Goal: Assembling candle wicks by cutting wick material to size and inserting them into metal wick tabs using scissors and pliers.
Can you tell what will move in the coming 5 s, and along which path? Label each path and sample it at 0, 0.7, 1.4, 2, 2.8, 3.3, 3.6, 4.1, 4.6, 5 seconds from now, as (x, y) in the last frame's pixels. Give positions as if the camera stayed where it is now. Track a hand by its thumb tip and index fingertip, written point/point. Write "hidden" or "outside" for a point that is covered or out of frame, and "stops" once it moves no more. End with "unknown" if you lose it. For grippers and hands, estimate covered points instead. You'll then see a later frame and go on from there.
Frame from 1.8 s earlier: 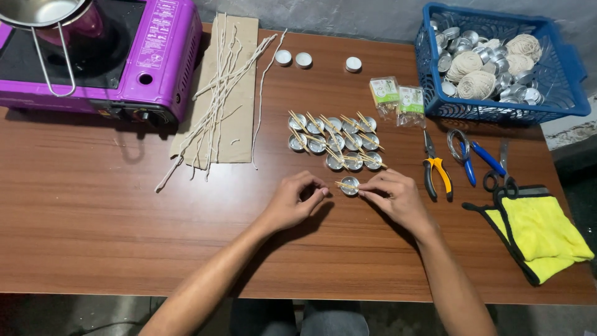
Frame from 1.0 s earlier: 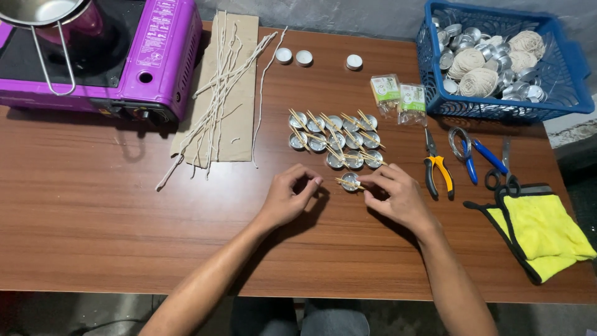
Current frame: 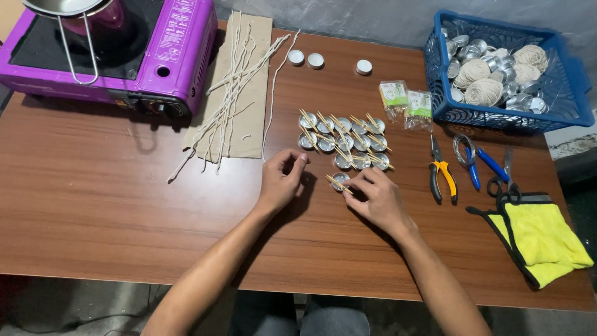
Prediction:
tealight tin with toothpicks and wick: (340, 182) (338, 178) (330, 173) (327, 164) stops
left hand: (303, 156)/(308, 163) (328, 190)/(324, 189) (322, 184)/(322, 181) (312, 166)/(315, 161) (321, 173)/(312, 166) (321, 172)/(312, 167) (320, 171)/(311, 167) (321, 172)/(312, 167) (309, 173)/(310, 168) (307, 172)/(309, 168)
right hand: (346, 192)/(347, 186) (358, 185)/(359, 177) (369, 180)/(371, 175) (366, 183)/(367, 177) (363, 185)/(364, 178) (361, 187)/(362, 181) (360, 188)/(361, 182) (360, 187)/(362, 181) (368, 181)/(369, 178) (415, 157)/(415, 157)

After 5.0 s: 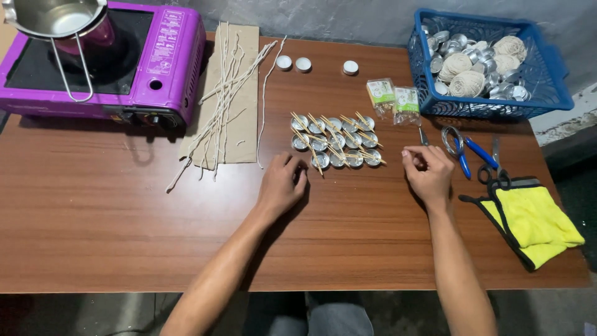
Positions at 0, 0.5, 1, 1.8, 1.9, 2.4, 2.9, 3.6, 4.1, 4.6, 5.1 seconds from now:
black-handled scissors: (494, 166) (494, 166) (494, 166) (494, 166) (494, 166) (494, 166) (494, 166) (495, 162) (497, 171) (502, 207) (428, 203)
short wick piece: (236, 116) (236, 116) (236, 116) (236, 116) (236, 116) (236, 116) (236, 116) (253, 122) (266, 127) (281, 140) (309, 166)
left hand: (302, 173)/(303, 169) (292, 166)/(295, 170) (282, 152)/(278, 161) (258, 148)/(255, 146) (259, 148)/(255, 146) (243, 135)/(240, 131) (227, 120)/(225, 122) (227, 127)/(228, 126) (254, 138)/(257, 141) (272, 149)/(269, 149) (302, 169)/(302, 171)
right hand: (405, 151)/(405, 151) (424, 151)/(424, 149) (409, 157)/(414, 155) (405, 158)/(411, 159) (405, 159)/(412, 158) (417, 153)/(423, 150) (487, 158)/(492, 156) (486, 171)/(502, 174) (494, 175)/(507, 179) (509, 216)/(523, 217) (425, 225)/(423, 212)

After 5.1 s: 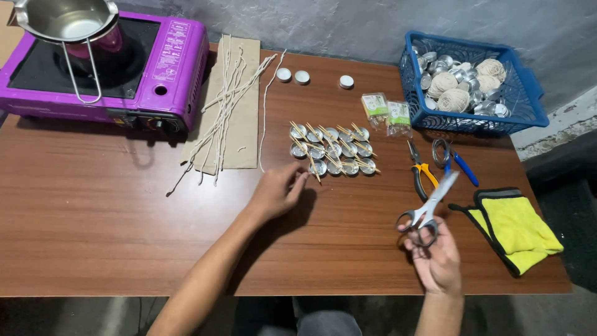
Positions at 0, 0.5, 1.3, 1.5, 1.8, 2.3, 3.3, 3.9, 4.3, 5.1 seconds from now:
black-handled scissors: (429, 207) (374, 237) (348, 233) (348, 232) (348, 232) (349, 230) (480, 192) (483, 181) (481, 174) (484, 180)
short wick piece: (312, 174) (339, 190) (348, 206) (348, 204) (347, 206) (347, 207) (351, 200) (351, 200) (351, 200) hidden
left hand: (305, 176)/(305, 178) (326, 193)/(324, 198) (335, 206)/(336, 211) (334, 206)/(336, 210) (335, 207)/(335, 211) (335, 206)/(337, 213) (237, 139)/(236, 129) (244, 136)/(241, 128) (244, 140)/(243, 140) (263, 144)/(262, 142)
right hand: (422, 232)/(420, 219) (370, 266)/(363, 249) (342, 253)/(353, 252) (342, 252)/(352, 252) (340, 251)/(351, 253) (338, 246)/(349, 252) (469, 211)/(484, 207) (484, 191)/(491, 188) (485, 181)/(486, 178) (347, 200)/(346, 197)

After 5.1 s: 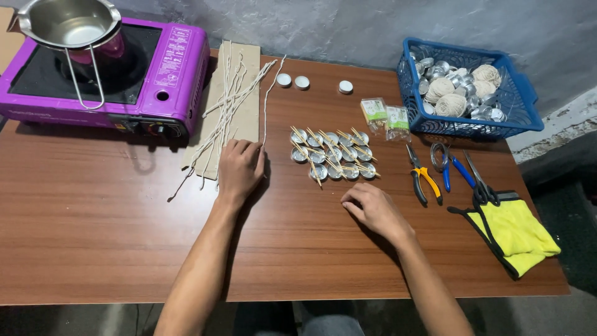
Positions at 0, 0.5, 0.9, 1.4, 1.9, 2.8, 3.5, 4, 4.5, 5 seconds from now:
right hand: (345, 204)/(345, 202) (349, 200)/(348, 197) (349, 200)/(348, 197) (351, 203)/(348, 199) (355, 202)/(354, 195) (360, 197)/(360, 195) (386, 138)/(383, 132) (374, 132)/(373, 125) (375, 127)/(376, 123) (381, 123)/(385, 123)

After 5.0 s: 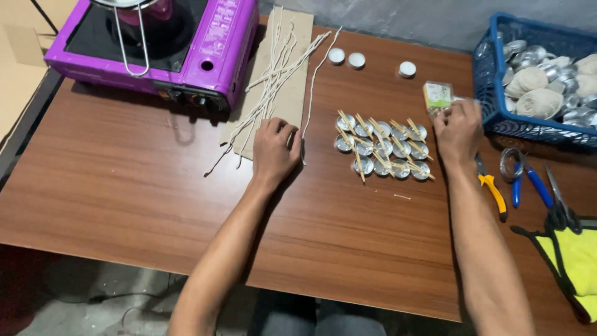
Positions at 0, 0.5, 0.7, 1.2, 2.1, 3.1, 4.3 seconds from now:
short wick piece: (402, 197) (402, 197) (402, 197) hidden hidden (401, 196) (386, 196)
pair of toothpicks: hidden (442, 121) (448, 126) (366, 177) (382, 187) (376, 191) (378, 197)
left hand: (299, 133)/(296, 133) (299, 135)/(297, 129) (304, 136)/(300, 130) (313, 148)/(311, 133) (369, 190)/(377, 184) (360, 192)/(363, 193) (365, 199)/(367, 200)
right hand: (443, 116)/(449, 117) (449, 128)/(454, 130) (455, 136)/(461, 138) (380, 182)/(388, 186) (391, 186)/(396, 182) (413, 195)/(416, 190) (391, 196)/(389, 197)

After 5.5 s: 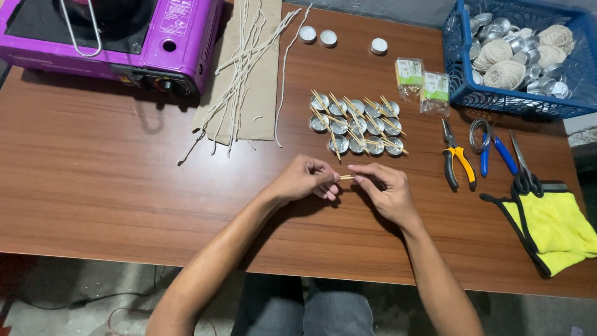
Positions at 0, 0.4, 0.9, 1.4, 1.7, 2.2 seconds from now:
left hand: (336, 177)/(341, 181) (336, 175)/(339, 180) (335, 178)/(339, 183) (337, 178)/(339, 183) (343, 184)/(353, 171) (345, 191)/(349, 191)

